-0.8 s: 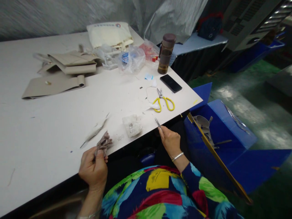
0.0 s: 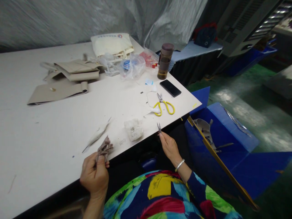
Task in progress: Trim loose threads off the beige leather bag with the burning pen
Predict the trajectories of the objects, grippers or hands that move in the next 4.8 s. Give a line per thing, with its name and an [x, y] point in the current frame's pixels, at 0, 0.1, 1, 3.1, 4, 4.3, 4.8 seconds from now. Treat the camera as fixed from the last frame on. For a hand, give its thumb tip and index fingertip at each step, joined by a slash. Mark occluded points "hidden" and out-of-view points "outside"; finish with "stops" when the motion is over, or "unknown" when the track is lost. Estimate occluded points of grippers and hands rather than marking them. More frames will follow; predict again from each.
black-handled scissors: [160, 130] [160, 130] [160, 134] [157, 140] [160, 136] [161, 138] [160, 135]
right hand: [161, 135]/[157, 134] [159, 136]/[157, 136] [160, 135]/[157, 140] [157, 136]/[157, 145] [160, 138]/[164, 147] stops

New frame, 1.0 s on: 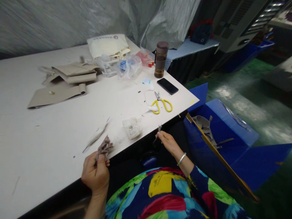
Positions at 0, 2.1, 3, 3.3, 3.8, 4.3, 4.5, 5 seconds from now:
right hand: [158, 132]/[156, 138] [155, 133]/[156, 143] [159, 136]/[163, 144] [158, 136]/[163, 143] [158, 135]/[163, 142] [164, 141]/[164, 145] [164, 137]/[164, 139] [163, 137]/[165, 142]

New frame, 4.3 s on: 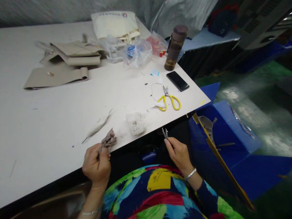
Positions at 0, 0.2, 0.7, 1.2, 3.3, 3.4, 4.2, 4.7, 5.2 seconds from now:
black-handled scissors: [166, 135] [166, 131] [164, 129] [164, 129] [184, 105] [184, 104] [188, 109] stops
crumpled brownish rag: [109, 141] [109, 141] [108, 139] [108, 139] hidden [100, 140] [146, 160] [182, 143] [171, 149]
right hand: [167, 141]/[166, 144] [168, 136]/[167, 138] [166, 136]/[168, 141] [166, 136]/[167, 141] [186, 101]/[186, 100] [187, 110]/[183, 109] [145, 168]/[145, 158] [185, 146]/[182, 137] [172, 153]/[170, 142]

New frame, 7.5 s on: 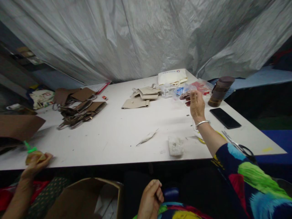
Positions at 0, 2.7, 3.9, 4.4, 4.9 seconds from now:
crumpled brownish rag: [186, 97] [160, 98] stops
beige leather bag: [149, 93] [149, 93] [149, 76] [149, 92] [148, 134]
white-wrapped burning pen: [147, 138] hidden hidden [192, 148] [209, 183]
left hand: [159, 179]/[159, 187] [140, 108]/[140, 108] [143, 63]/[140, 62] unknown

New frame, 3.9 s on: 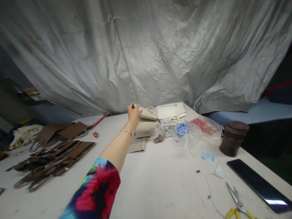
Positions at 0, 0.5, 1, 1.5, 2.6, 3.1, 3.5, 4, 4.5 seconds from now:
beige leather bag: [146, 117] [144, 144] outside hidden hidden hidden hidden hidden hidden

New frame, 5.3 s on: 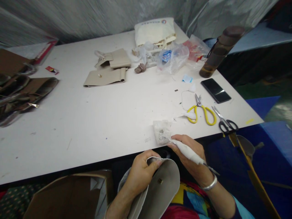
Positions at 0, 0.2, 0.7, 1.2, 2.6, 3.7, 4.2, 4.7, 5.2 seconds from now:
beige leather bag: [154, 187] [154, 188] [156, 183] [161, 175] [154, 184] stops
white-wrapped burning pen: [188, 152] [190, 151] [203, 157] [190, 121] [182, 152] [179, 149] [181, 150] [180, 136] [184, 137]
small white cloth scrap: [188, 116] [188, 116] [188, 116] [186, 115] [172, 138] [170, 138] [170, 138] [171, 126] [174, 128]
left hand: [161, 160]/[161, 162] [161, 160]/[160, 162] [160, 160]/[159, 163] [159, 160]/[158, 163] [158, 161]/[158, 162] [156, 160]/[156, 162] stops
right hand: [170, 144]/[171, 141] [171, 144]/[172, 141] [185, 141]/[184, 137] [187, 117]/[189, 110] [175, 144]/[173, 142] [179, 143]/[173, 142] [179, 142]/[173, 142] [181, 131]/[171, 124] [178, 131]/[176, 123]

